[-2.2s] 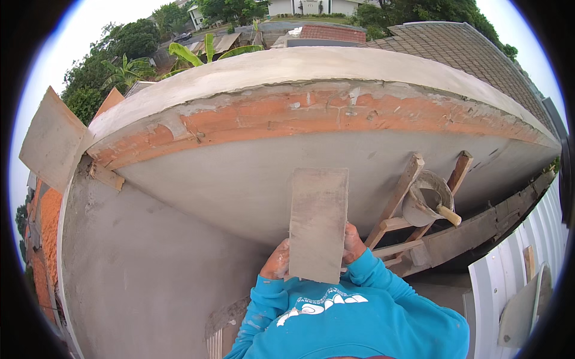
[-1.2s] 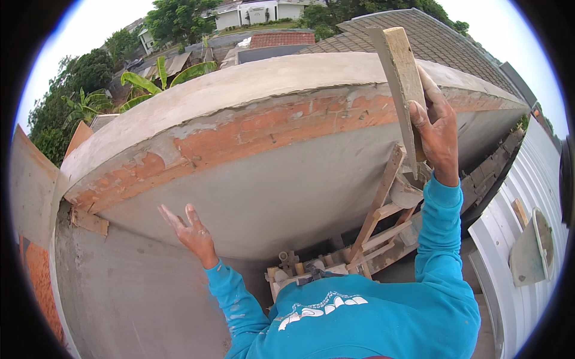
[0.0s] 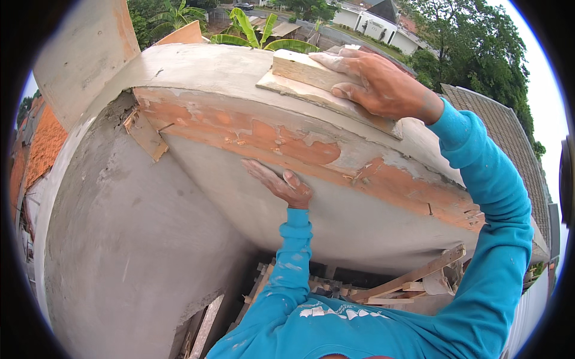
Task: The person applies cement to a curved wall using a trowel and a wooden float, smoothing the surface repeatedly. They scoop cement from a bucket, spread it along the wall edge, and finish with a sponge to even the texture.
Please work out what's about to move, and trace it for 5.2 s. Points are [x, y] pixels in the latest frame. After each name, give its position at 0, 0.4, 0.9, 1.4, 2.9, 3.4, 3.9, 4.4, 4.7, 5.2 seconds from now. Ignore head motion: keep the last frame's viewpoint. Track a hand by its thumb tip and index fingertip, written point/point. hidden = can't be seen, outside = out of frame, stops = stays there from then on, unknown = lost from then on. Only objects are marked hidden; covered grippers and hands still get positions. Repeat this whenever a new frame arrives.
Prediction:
wooden plastering float: [325, 90] [452, 163] [407, 133] [402, 137] [307, 105] [423, 154] [253, 92] [511, 216] [449, 145] [482, 168]
right hand: [351, 94]/[342, 62] [463, 169]/[467, 143] [415, 130]/[410, 94] [417, 138]/[415, 106] [333, 101]/[309, 71] [439, 161]/[427, 128] [276, 82]/[264, 55] [511, 215]/[518, 203] [452, 146]/[456, 130] [485, 174]/[490, 157]

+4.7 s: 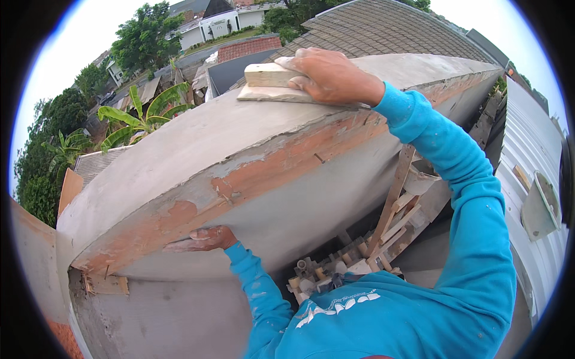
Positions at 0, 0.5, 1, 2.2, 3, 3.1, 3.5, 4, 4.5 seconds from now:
wooden plastering float: [292, 86] [355, 67] [400, 60] [414, 237] stops
steel trowel with wooden handle: [437, 171] [437, 171] [437, 171] [437, 171] [437, 144] [438, 142] [422, 166] [422, 159] [421, 166]
left hand: [195, 231]/[170, 243] [187, 236]/[164, 249] [189, 236]/[168, 247] [421, 204]/[421, 191] [439, 139]/[432, 132] [437, 138]/[430, 132] [417, 168]/[413, 162] [419, 164]/[415, 160] [422, 165]/[415, 171]
right hand: [295, 85]/[289, 67] [362, 70]/[354, 51] [402, 62]/[402, 52] [420, 235]/[415, 230] [423, 239]/[420, 231] [422, 236]/[420, 229] stops

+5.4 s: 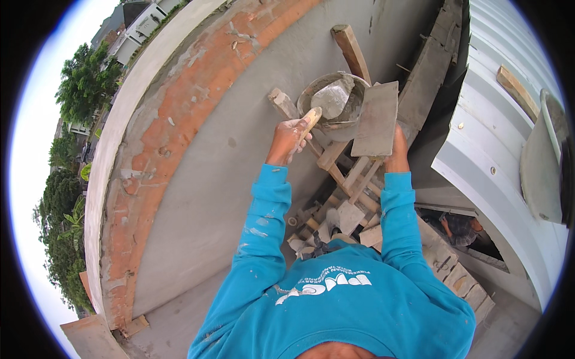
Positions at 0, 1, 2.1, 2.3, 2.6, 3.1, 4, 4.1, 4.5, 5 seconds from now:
wooden plastering float: [376, 119] [370, 94] outside outside outside outside outside [183, 14] [121, 120] [93, 201]
steel trowel with wooden handle: [321, 109] [305, 125] [320, 118] stops
left hand: [307, 118]/[310, 122] [291, 169]/[286, 148] [298, 193]/[289, 187] [283, 236]/[278, 235] [267, 257]/[265, 257] [244, 248]/[238, 247] [258, 254]/[253, 252] [255, 254]/[250, 253] [247, 257]/[244, 255] [238, 260]/[236, 257]
right hand: [391, 115]/[381, 110] [367, 104]/[369, 93] outside outside outside outside outside [169, 21]/[172, 10] [109, 132]/[108, 107] [83, 205]/[74, 185]

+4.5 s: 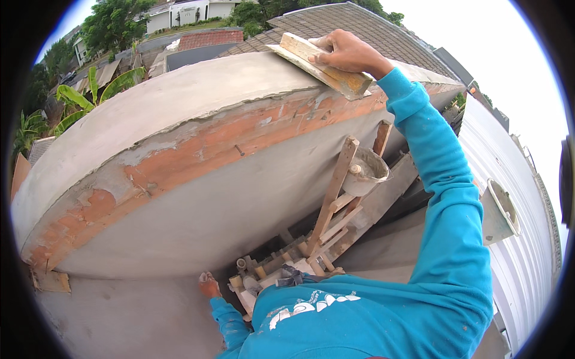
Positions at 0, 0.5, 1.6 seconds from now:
wooden plastering float: [322, 66] [245, 69] [379, 60]
left hand: [207, 272]/[202, 270] [200, 271]/[197, 266] [235, 299]/[234, 298]
right hand: [312, 60]/[309, 46] [245, 58]/[235, 36] [368, 49]/[374, 56]

